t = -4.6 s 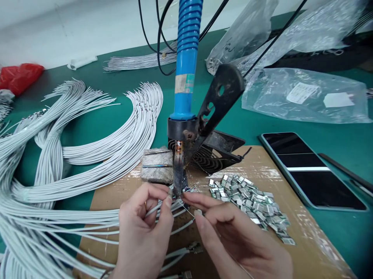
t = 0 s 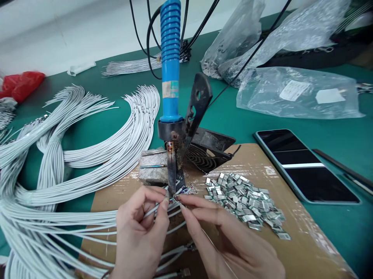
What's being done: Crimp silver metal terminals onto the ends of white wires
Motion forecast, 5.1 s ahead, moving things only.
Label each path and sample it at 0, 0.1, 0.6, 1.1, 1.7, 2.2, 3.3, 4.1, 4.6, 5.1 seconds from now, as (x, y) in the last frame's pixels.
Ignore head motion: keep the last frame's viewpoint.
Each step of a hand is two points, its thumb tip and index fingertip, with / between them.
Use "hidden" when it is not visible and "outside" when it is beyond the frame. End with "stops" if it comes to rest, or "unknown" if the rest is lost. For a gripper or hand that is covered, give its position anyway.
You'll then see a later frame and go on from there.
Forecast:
white wire: (151, 212) (151, 212) (152, 211) (158, 227) (160, 262) (152, 267) (164, 254) (163, 254) (165, 257) (160, 251)
silver metal terminal: (174, 199) (174, 199) (174, 200) (180, 213) (184, 237) hidden hidden (188, 255) (193, 256) (182, 239)
thin solder wire: (207, 236) (207, 237) (208, 238) (248, 232) (234, 263) (268, 253) (264, 270) (231, 269) (237, 272) (217, 275)
left hand: (170, 200)/(168, 206) (169, 200)/(168, 207) (171, 201)/(168, 207) (176, 216)/(171, 225) (178, 235)/(177, 242) (168, 240)/(176, 245) (188, 234)/(181, 254) (187, 243)/(174, 257) (195, 244)/(181, 263) (188, 234)/(179, 239)
right hand: (187, 210)/(185, 219) (187, 208)/(183, 217) (185, 211)/(184, 221) (258, 217)/(213, 216) (194, 220)/(198, 245) (266, 225)/(222, 229) (208, 225)/(204, 224) (180, 243)/(179, 251) (180, 257)/(185, 262) (188, 247)/(177, 237)

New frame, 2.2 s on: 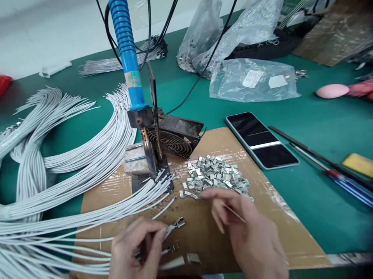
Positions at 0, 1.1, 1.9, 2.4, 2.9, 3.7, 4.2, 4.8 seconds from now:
white wire: (143, 250) (152, 234) (150, 234) (152, 236) (146, 231) (149, 232) (146, 232) (145, 233)
silver metal terminal: hidden hidden (172, 230) (175, 229) (166, 217) (178, 224) (167, 221) (168, 225)
thin solder wire: (234, 213) (232, 228) (206, 231) (209, 232) (194, 239) (206, 223) (202, 235) (201, 231)
left hand: (157, 224)/(164, 226) (169, 212)/(168, 231) (169, 218)/(161, 235) (175, 218)/(168, 239) (168, 210)/(164, 219) (178, 215)/(166, 225) (167, 215)/(159, 228) (168, 215)/(160, 228)
right hand: (232, 192)/(200, 203) (190, 203)/(187, 203) (164, 221)/(164, 228) (164, 232)/(169, 236) (173, 224)/(160, 216) (177, 213)/(171, 223) (171, 222)/(156, 212) (196, 218)/(180, 213)

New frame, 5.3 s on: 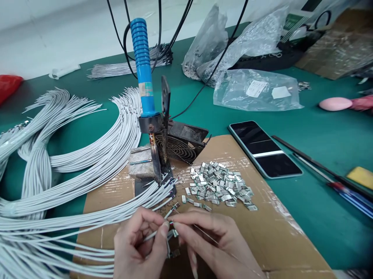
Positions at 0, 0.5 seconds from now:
silver metal terminal: (174, 232) (184, 228)
thin solder wire: (204, 232) (213, 228)
right hand: (174, 223)/(166, 225) (176, 218)/(175, 226)

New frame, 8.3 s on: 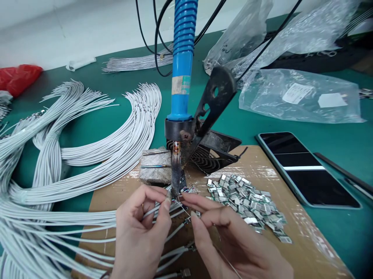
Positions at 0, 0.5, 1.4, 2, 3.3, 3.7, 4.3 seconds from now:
white wire: (152, 211) (151, 211) (151, 211) (151, 211) outside outside hidden
white wire: hidden hidden hidden hidden (103, 231) (118, 232) hidden
silver metal terminal: (177, 199) (177, 200) (178, 200) (177, 201) outside stops
silver metal terminal: hidden hidden hidden hidden (198, 214) (199, 214) (205, 218)
thin solder wire: (210, 239) (212, 241) (213, 241) (213, 243) (255, 265) (246, 266) (250, 263)
right hand: (192, 215)/(193, 232) (193, 214)/(196, 229) (189, 213)/(191, 228) (189, 213)/(189, 227) (211, 218)/(205, 212) (205, 215)/(201, 212) (207, 221)/(206, 223)

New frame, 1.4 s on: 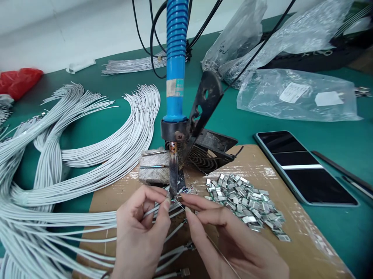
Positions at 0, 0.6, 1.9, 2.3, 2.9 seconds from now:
white wire: (150, 211) (150, 211) outside outside hidden
white wire: hidden hidden (103, 231) (118, 232) hidden
silver metal terminal: (177, 200) (176, 200) outside stops
silver metal terminal: hidden hidden (197, 214) (197, 214) (203, 218)
thin solder wire: (210, 239) (210, 241) (253, 263) (244, 265) (248, 261)
right hand: (187, 212)/(189, 226) (187, 212)/(187, 226) (209, 217)/(204, 212) (204, 214)/(200, 211) (206, 220)/(205, 222)

